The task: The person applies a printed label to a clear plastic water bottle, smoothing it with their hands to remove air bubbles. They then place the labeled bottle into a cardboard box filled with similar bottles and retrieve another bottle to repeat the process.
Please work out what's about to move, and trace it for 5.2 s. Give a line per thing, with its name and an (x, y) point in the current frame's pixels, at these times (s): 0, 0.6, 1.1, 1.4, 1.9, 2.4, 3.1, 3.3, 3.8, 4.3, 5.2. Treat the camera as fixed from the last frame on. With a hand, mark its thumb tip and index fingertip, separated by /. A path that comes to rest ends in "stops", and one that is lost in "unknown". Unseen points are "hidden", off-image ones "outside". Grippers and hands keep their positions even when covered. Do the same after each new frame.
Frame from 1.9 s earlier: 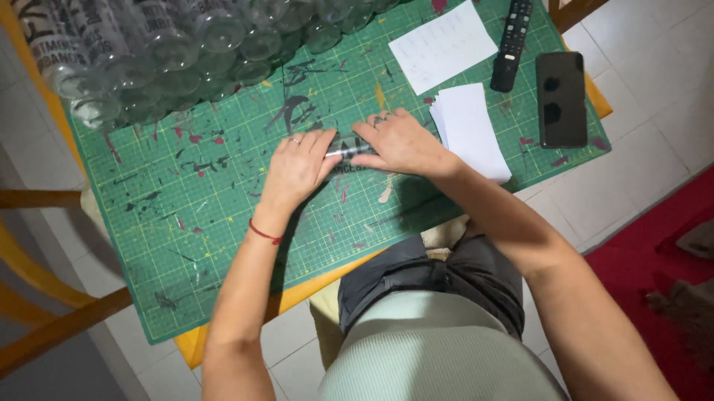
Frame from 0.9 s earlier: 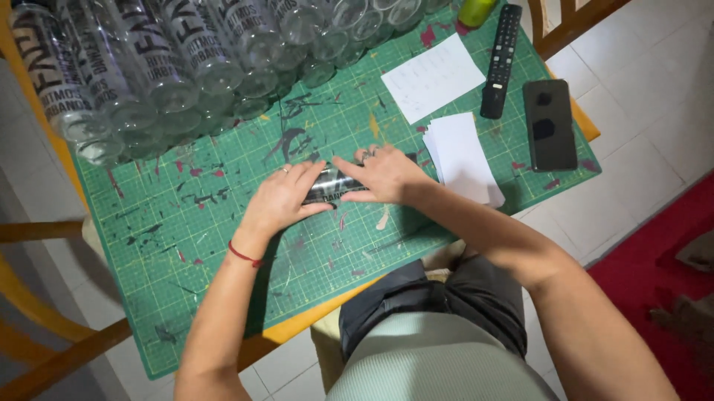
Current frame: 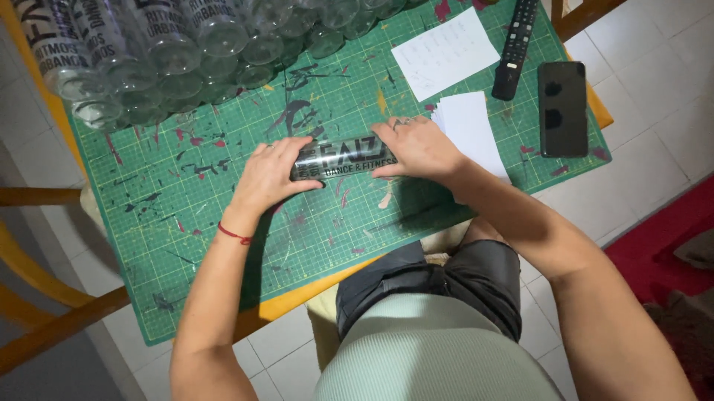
clear labeled water bottle with black cap: (348, 157) (354, 170) (410, 191) (384, 243) (397, 265) (398, 261) (332, 162) (313, 143) (318, 152) (373, 117) (373, 117)
left hand: (321, 189)/(311, 141) (368, 197)/(362, 139) (312, 244)/(276, 185) (380, 270)/(383, 217) (396, 291)/(390, 232) (386, 299)/(386, 237) (340, 195)/(305, 152) (327, 174)/(287, 139) (339, 176)/(284, 134) (689, 78)/(692, 2) outside
right hand: (371, 177)/(377, 129) (360, 194)/(365, 147) (431, 216)/(453, 167) (398, 263)/(390, 215) (406, 293)/(396, 224) (419, 289)/(413, 223) (410, 217)/(397, 184) (435, 200)/(430, 175) (592, 62)/(589, 47) outside outside

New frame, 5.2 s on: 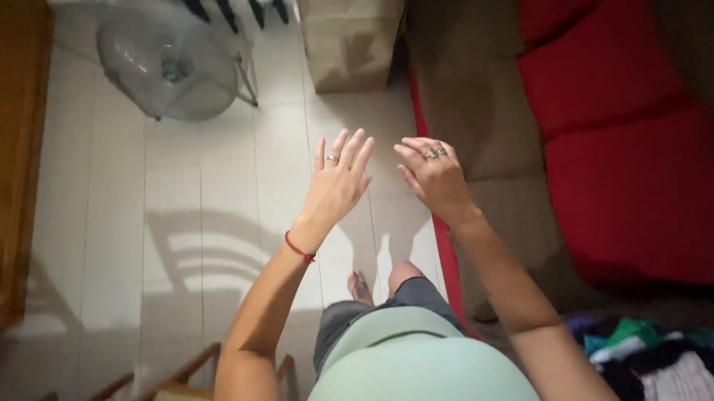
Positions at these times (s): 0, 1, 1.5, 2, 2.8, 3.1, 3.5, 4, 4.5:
open cardboard box of bottles: (350, 39) (292, 46) (292, 61) (304, 74) (315, 154) (304, 225) (309, 285) (310, 323) (305, 321)
knotted white plastic bag: hidden (285, 41) (285, 44) (296, 61) (303, 139) (291, 205) (294, 265) (292, 302) (278, 320)
left hand: (368, 179)/(372, 141) (271, 103)/(277, 103) (283, 137)/(284, 144) (292, 161)/(294, 166) (302, 235)/(305, 238) (305, 315)/(309, 320) (323, 372)/(327, 375) outside outside
right hand: (400, 167)/(398, 147) (350, 94)/(320, 67) (335, 125)/(338, 132) (339, 157)/(341, 163) (350, 227)/(354, 230) (357, 302)/(360, 304) (372, 358)/(376, 362) (392, 396)/(395, 390) (294, 343)/(290, 329)

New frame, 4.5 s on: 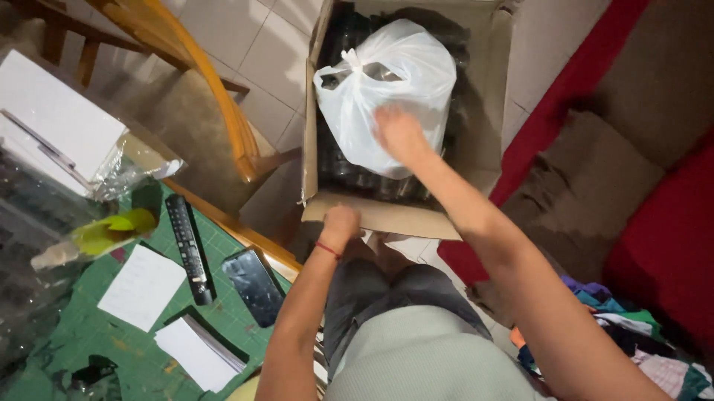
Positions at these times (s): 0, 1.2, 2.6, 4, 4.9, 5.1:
open cardboard box of bottles: (407, 117) (397, 110) (384, 122) (378, 128) (366, 129) (368, 127)
knotted white plastic bag: (387, 95) (433, 106) (652, 227) (612, 224) (671, 242) (617, 222)
left hand: (362, 229)/(353, 223) (369, 169)/(358, 137) (379, 227)/(370, 222) (351, 242)/(360, 238) (351, 237)/(358, 235) (346, 241)/(354, 236)
right hand: (374, 130)/(378, 116) (421, 130)/(415, 135) (670, 247)/(668, 262) (579, 244)/(591, 239) (704, 272)/(695, 276) (613, 249)/(612, 244)

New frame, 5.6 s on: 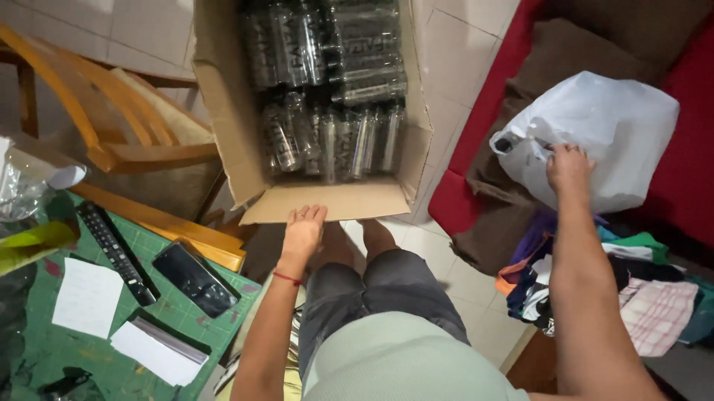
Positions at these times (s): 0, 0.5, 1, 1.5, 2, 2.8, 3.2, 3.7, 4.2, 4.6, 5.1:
clear labeled water bottle with black cap: (69, 387) (69, 387) (69, 387) (69, 387) (101, 394) (77, 389) (75, 391) (78, 393) outside (90, 393) outside
open cardboard box of bottles: (318, 100) (320, 100) (302, 80) stops
knotted white plastic bag: (591, 139) (587, 143) (535, 140) stops
left hand: (319, 230)/(324, 211) (320, 221)/(322, 199) (284, 238)/(272, 216) (132, 350)/(111, 343) outside outside outside outside outside outside outside
right hand: (551, 156)/(551, 148) (521, 144)/(521, 133) (319, 170)/(308, 163) (161, 266)/(152, 268) (161, 312)/(158, 310) (74, 296)/(36, 285) (58, 276)/(24, 263) (67, 286)/(41, 282) (57, 321)/(31, 322) (60, 330)/(30, 340) (54, 346)/(28, 357)

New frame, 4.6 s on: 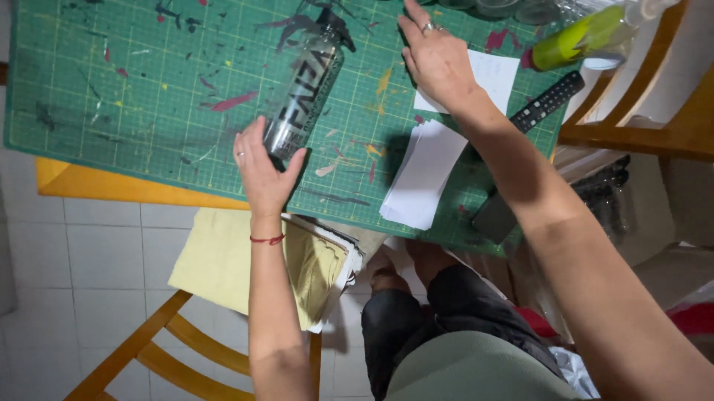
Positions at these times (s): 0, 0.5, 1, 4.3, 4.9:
clear labeled water bottle with black cap: (305, 89) (282, 85) (279, 86) (232, 99) (231, 87)
left hand: (304, 148)/(262, 118) (281, 143)/(239, 125) (282, 142)/(241, 125) (251, 145)/(212, 138) (246, 145)/(210, 136)
right hand: (408, 49)/(402, 18) (378, 40)/(367, 11) (339, 24)/outside unknown

